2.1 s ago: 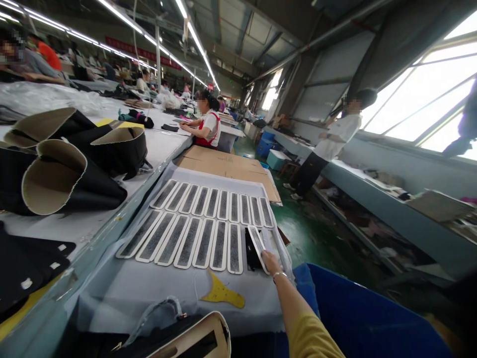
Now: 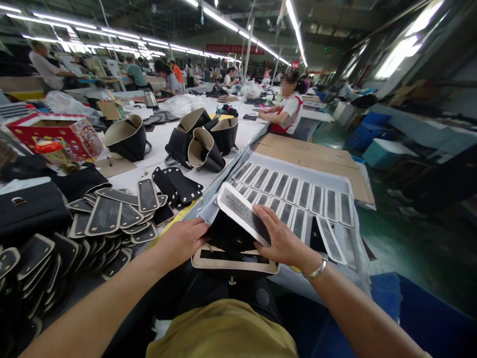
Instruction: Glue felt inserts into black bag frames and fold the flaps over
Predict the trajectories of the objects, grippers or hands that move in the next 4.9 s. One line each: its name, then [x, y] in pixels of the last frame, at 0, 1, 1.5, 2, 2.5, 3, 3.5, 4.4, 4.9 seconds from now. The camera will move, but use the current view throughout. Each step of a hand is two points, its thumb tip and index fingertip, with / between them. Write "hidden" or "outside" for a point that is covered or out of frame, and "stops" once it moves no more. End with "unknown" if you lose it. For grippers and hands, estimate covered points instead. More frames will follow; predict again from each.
black bag liner with white-edged felt base: [244, 217] [235, 251] [224, 259] [235, 265] [228, 255] [224, 252] stops
black bag shell with tan interior: [234, 268] [236, 275] [234, 278] [245, 286] [240, 280] [236, 281] [235, 281] [230, 284] [231, 283]
left hand: [206, 234]/[206, 237] [213, 261]/[215, 257] [200, 249]/[203, 248] [197, 281]/[201, 267] [193, 265]/[193, 267] [188, 266]/[190, 267] [190, 268]/[189, 270] [191, 263]/[190, 267] [191, 285]/[209, 255]
right hand: [261, 242]/[253, 208] [262, 256]/[249, 237] [254, 265]/[237, 250] [267, 272]/[239, 253] [260, 262]/[235, 248] [252, 263]/[229, 245] [247, 265]/[230, 246] [244, 270]/[229, 248] [246, 272]/[230, 250]

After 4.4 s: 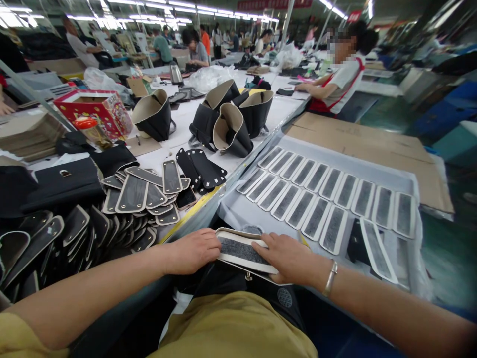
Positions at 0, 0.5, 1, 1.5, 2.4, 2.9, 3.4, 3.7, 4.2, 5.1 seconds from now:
black bag liner with white-edged felt base: [246, 253] [247, 254] [263, 263] [265, 258] [257, 253] [257, 255] [259, 257] [262, 258] [261, 259] [264, 256]
black bag shell with tan interior: [248, 274] [250, 275] [255, 282] [256, 280] [256, 279] [259, 283] [258, 281] [258, 283] [260, 284] [262, 277]
left hand: [214, 259]/[212, 262] [213, 282]/[234, 254] [220, 279]/[231, 266] [226, 272]/[230, 269] [231, 267]/[243, 267] [251, 276]/[256, 278] [252, 280]/[260, 275] [252, 279]/[260, 273] [250, 283]/[259, 278] [249, 276]/[262, 268]
right hand: [273, 276]/[255, 248] [275, 279]/[257, 250] [283, 278]/[275, 232] [290, 254]/[291, 259] [288, 249]/[291, 251] [292, 255]/[293, 257] [288, 256]/[294, 254] [285, 254]/[291, 247] [292, 249]/[277, 237] [289, 236]/[294, 244]

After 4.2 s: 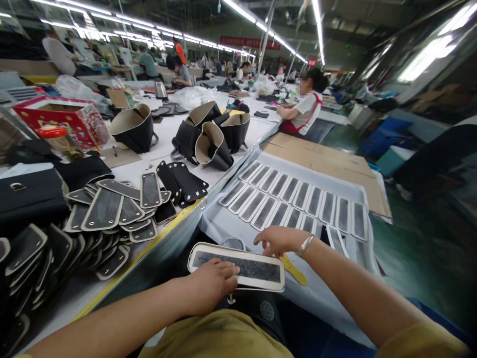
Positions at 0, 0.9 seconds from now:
left hand: [228, 294]/[236, 287] [226, 287]/[240, 278]
right hand: [266, 256]/[254, 246] [264, 244]/[269, 251]

